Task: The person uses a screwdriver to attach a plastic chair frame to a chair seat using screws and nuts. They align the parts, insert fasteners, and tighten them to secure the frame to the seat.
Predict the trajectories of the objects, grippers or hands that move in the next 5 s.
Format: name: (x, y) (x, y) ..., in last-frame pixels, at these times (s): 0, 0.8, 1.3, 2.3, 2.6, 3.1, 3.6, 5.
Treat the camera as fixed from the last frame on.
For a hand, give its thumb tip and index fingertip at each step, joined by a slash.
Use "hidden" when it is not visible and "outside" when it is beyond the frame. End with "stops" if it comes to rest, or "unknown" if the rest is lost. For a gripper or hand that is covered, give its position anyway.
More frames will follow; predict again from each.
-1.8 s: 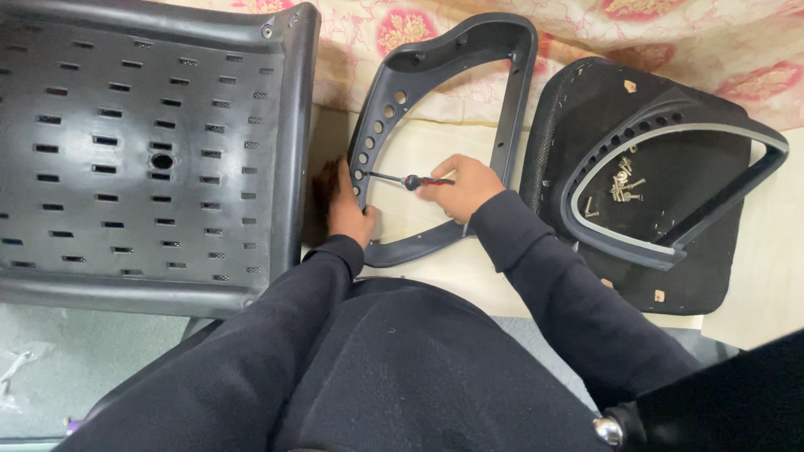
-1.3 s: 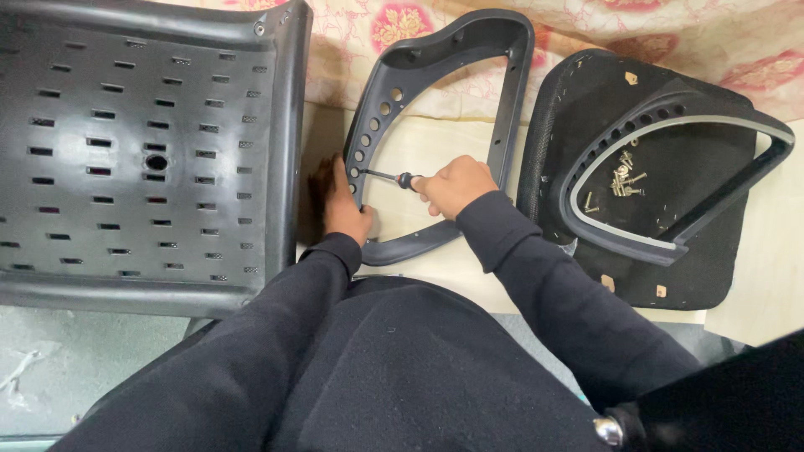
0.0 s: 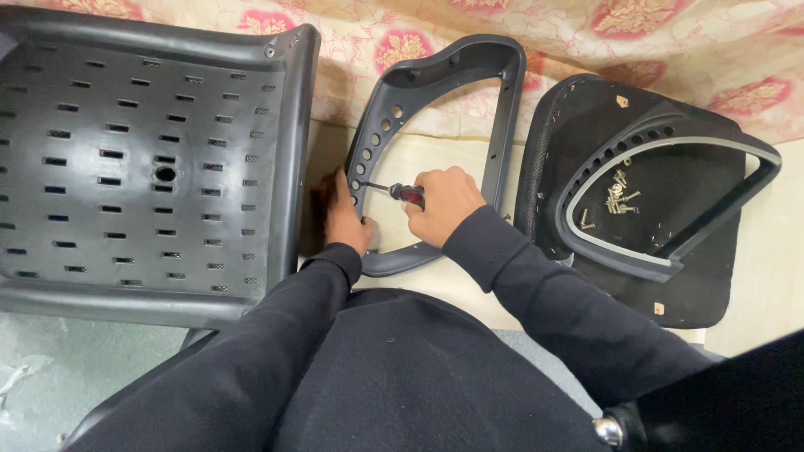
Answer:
right hand: (410, 207)/(420, 200) (416, 201)/(427, 197) (422, 209)/(427, 191) (415, 213)/(420, 201) (408, 201)/(429, 207) (416, 202)/(416, 185) (407, 201)/(419, 199) (412, 190)/(425, 192)

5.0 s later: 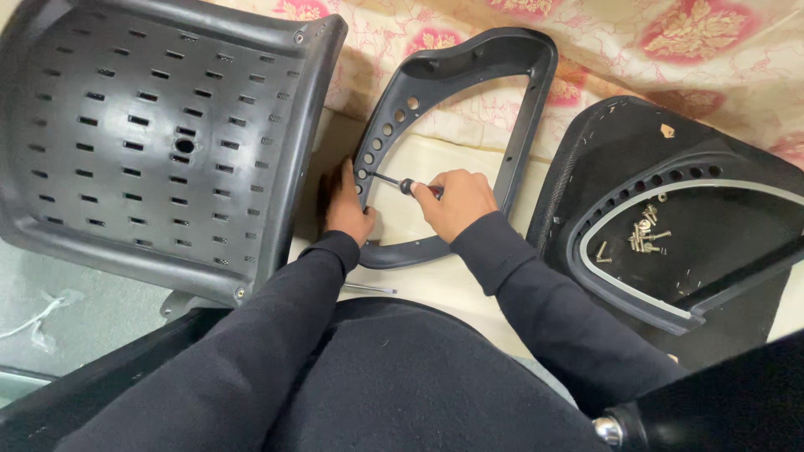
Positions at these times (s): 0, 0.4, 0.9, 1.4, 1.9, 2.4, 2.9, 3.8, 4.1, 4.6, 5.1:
red and black handled screwdriver: (410, 187) (412, 191) (412, 189) (408, 187) (394, 181) (383, 189) (387, 195) (383, 188) (392, 192) (391, 189) (388, 203)
black plastic armrest frame with round holes: (417, 92) (414, 89) (410, 89) (409, 91) (404, 89) (412, 84) (401, 80) (397, 76) (398, 80) stops
left hand: (367, 207)/(347, 156) (369, 205)/(345, 155) (366, 206)/(341, 157) (363, 208)/(340, 158) (362, 209)/(335, 159) (361, 204)/(334, 154) (358, 204)/(326, 158) stops
right hand: (415, 186)/(431, 191) (422, 187)/(426, 206) (423, 183)/(429, 203) (417, 178)/(427, 204) (405, 195)/(417, 170) (389, 213)/(397, 202) (394, 203)/(398, 209) (388, 198)/(404, 203) (408, 194)/(405, 230) (395, 210)/(413, 205) (398, 207)/(381, 221)

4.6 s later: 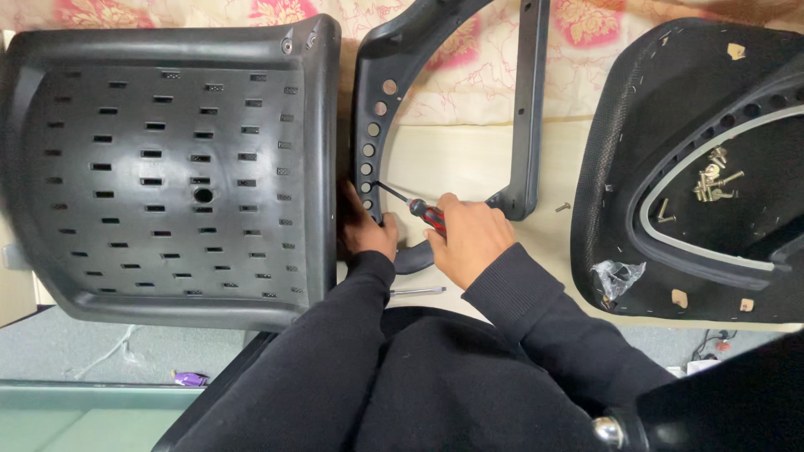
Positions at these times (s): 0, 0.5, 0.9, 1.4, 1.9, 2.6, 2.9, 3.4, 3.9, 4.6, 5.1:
right hand: (430, 232)/(448, 219) (432, 221)/(417, 240) (416, 238)/(427, 250) (410, 233)/(421, 247) (415, 220)/(406, 238) (413, 231)/(429, 232) (426, 215)/(407, 229) (414, 239)/(431, 212) (420, 227)/(418, 217) (414, 245)/(426, 208) (430, 218)/(423, 224)

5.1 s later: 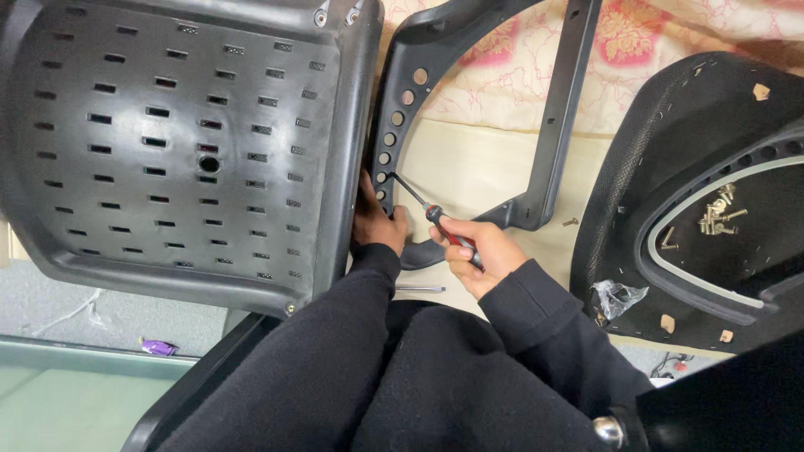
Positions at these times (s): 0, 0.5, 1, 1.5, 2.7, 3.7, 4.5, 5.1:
red and black handled screwdriver: (436, 216) (434, 214) (427, 217) (422, 217) (429, 211) (443, 219) (466, 225) (451, 225)
right hand: (447, 218)/(438, 224) (429, 241)/(443, 208) (433, 220)/(427, 228) (423, 252)/(435, 210) (429, 230)/(441, 216) (449, 223)/(445, 226) (473, 243)/(475, 227) (453, 250)/(440, 217)

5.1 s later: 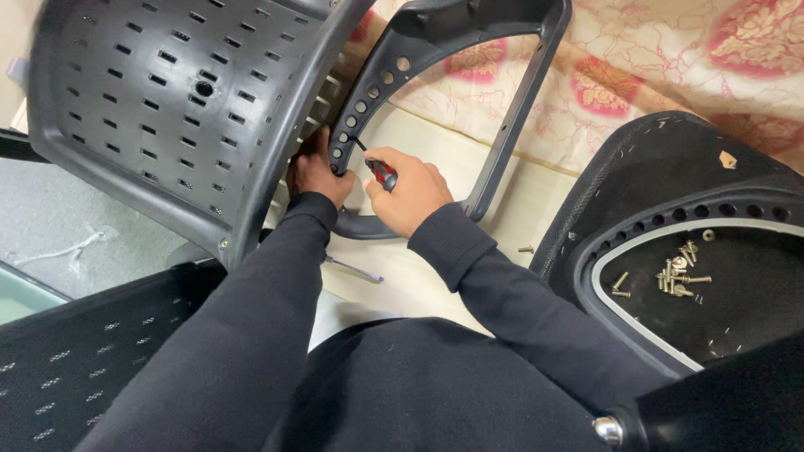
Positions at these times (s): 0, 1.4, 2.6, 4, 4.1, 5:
red and black handled screwdriver: (376, 164) (390, 134) (384, 128) (496, 94) (552, 113) (575, 234)
black plastic armrest frame with round holes: (410, 53) (419, 57) (413, 55) (415, 41) (416, 43) (458, 43)
left hand: (349, 175)/(324, 126) (357, 160)/(321, 129) (354, 159)/(311, 123) (357, 133)/(310, 116) (359, 122)/(317, 127) (388, 167)/(389, 163)
right hand: (370, 185)/(370, 158) (395, 146)/(398, 143) (383, 124)/(408, 143) (544, 123)/(510, 129) (558, 166)/(531, 160) (540, 262)/(560, 268)

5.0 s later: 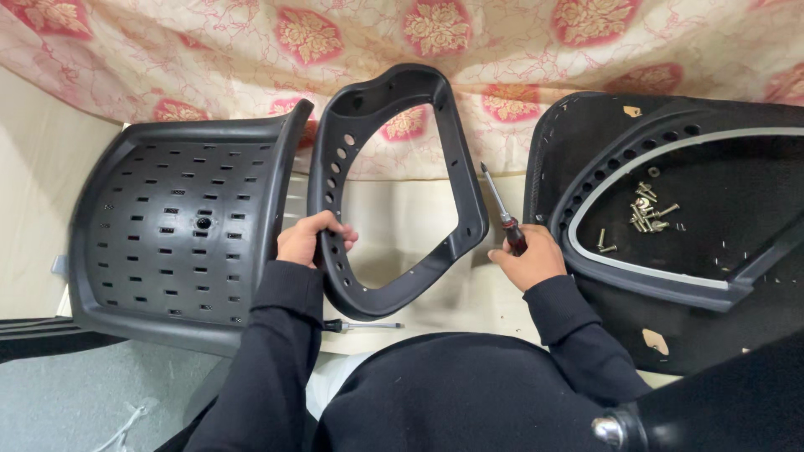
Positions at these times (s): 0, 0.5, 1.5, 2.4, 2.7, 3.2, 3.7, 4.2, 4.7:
red and black handled screwdriver: (507, 221) (580, 215) outside outside outside outside outside (590, 177) (539, 199)
black plastic armrest frame with round holes: (353, 128) (369, 104) (736, 85) (737, 108) (735, 103) (721, 107) stops
black handled screwdriver: (344, 326) (344, 326) (344, 326) (344, 326) (344, 326) (344, 326) (339, 301) (395, 242) (471, 188)
left hand: (334, 225)/(337, 223) (348, 233)/(358, 226) (532, 180)/(533, 193) (507, 248)/(493, 235) (411, 275)/(404, 262) (322, 336)/(345, 281) (334, 316)/(332, 296) (399, 241)/(391, 237) (480, 196)/(467, 183)
right hand: (492, 254)/(512, 253) (555, 209)/(539, 217) (760, 269)/(786, 248) (785, 244)/outside (803, 228)/outside (793, 212)/outside (765, 191)/(803, 190) (551, 206)/(563, 202) (528, 226)/(531, 216)

